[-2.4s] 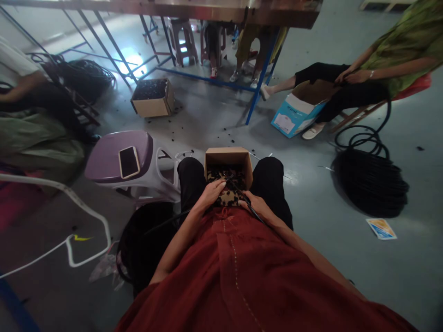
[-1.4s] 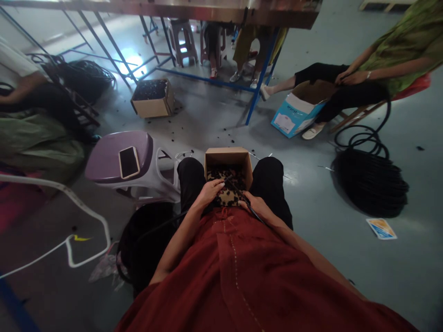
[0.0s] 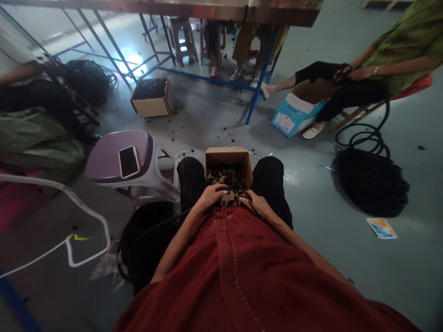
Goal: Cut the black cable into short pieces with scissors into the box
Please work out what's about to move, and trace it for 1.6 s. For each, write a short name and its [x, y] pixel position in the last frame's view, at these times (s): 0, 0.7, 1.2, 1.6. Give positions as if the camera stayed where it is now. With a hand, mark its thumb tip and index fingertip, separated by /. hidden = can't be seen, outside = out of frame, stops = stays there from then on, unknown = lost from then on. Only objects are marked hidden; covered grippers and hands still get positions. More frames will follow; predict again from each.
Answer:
large black-handled scissors: [242, 192] [248, 178] [277, 157] [303, 147]
long black cable: [229, 188] [231, 187] [230, 180] [221, 179]
left hand: [227, 192]/[228, 187] [232, 192]/[233, 180] [206, 204]/[208, 201] [162, 223]/[161, 222]
right hand: [242, 199]/[243, 196] [239, 187]/[242, 180] [263, 166]/[269, 158] [284, 153]/[294, 146]

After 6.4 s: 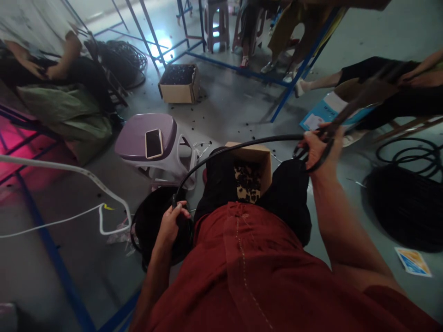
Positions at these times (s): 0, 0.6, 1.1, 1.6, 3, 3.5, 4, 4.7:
large black-handled scissors: [332, 131] [228, 170] [211, 177] [212, 182] [329, 162] [273, 186] [253, 186] [251, 178]
long black cable: [232, 148] [185, 196] [193, 173] [191, 173] [233, 162] [214, 195] [236, 192] [246, 186]
left hand: [182, 204]/[186, 201] [172, 177]/[174, 178] [171, 160]/[173, 163] [164, 163]/[169, 165] unknown
right hand: [308, 136]/[322, 128] [220, 187]/[222, 174] [204, 197]/[206, 185] [204, 199]/[205, 187] [314, 176]/[312, 162] [279, 194]/[267, 186] [258, 192]/[250, 184] [255, 187]/[250, 178]

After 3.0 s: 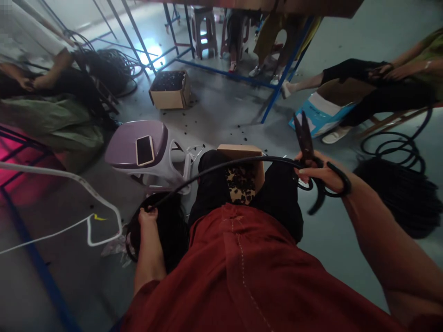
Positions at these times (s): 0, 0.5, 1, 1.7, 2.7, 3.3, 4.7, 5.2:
large black-handled scissors: [309, 160] [261, 186] [243, 186] [241, 179] [258, 193] [255, 189] stops
long black cable: [221, 165] [206, 198] [227, 194] [237, 187] [239, 174] stops
right hand: [298, 173]/[295, 161] [267, 194]/[256, 186] [248, 192]/[240, 185] [245, 188]/[240, 179] [253, 198]/[253, 190] stops

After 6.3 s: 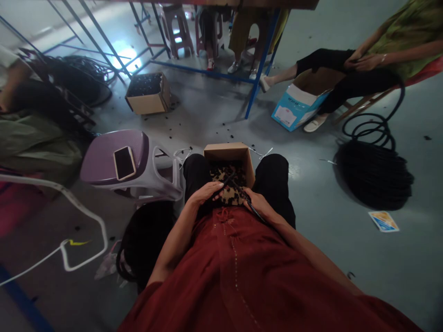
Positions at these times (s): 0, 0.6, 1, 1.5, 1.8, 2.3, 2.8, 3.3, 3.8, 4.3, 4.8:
left hand: [224, 184]/[227, 190] [224, 183]/[225, 187] [225, 182]/[225, 180] [224, 181]/[226, 186] [223, 181]/[226, 187] [222, 181]/[224, 183] [224, 182]/[224, 178] [221, 180]/[223, 187] [221, 180]/[225, 185] [224, 181]/[226, 183] [222, 179]/[226, 180]

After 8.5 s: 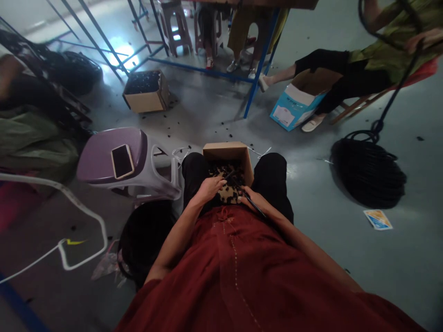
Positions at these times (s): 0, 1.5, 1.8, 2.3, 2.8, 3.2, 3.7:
large black-handled scissors: [241, 191] [242, 190] [244, 191] [244, 191] [242, 193] [242, 194] [250, 182]
long black cable: [226, 180] [228, 183] [230, 184] [229, 185] [228, 185] [228, 185] [232, 187]
left hand: [225, 181]/[223, 188] [227, 182]/[226, 191] [228, 182]/[228, 189] [227, 183]/[227, 189] [226, 185]/[224, 193] [226, 185]/[223, 194] [232, 189]/[234, 188]
right hand: [240, 198]/[238, 192] [241, 197]/[239, 192] [242, 199]/[241, 192] [244, 200]/[242, 196] [244, 201]/[243, 198] [243, 201]/[243, 200] [244, 188]/[245, 185]

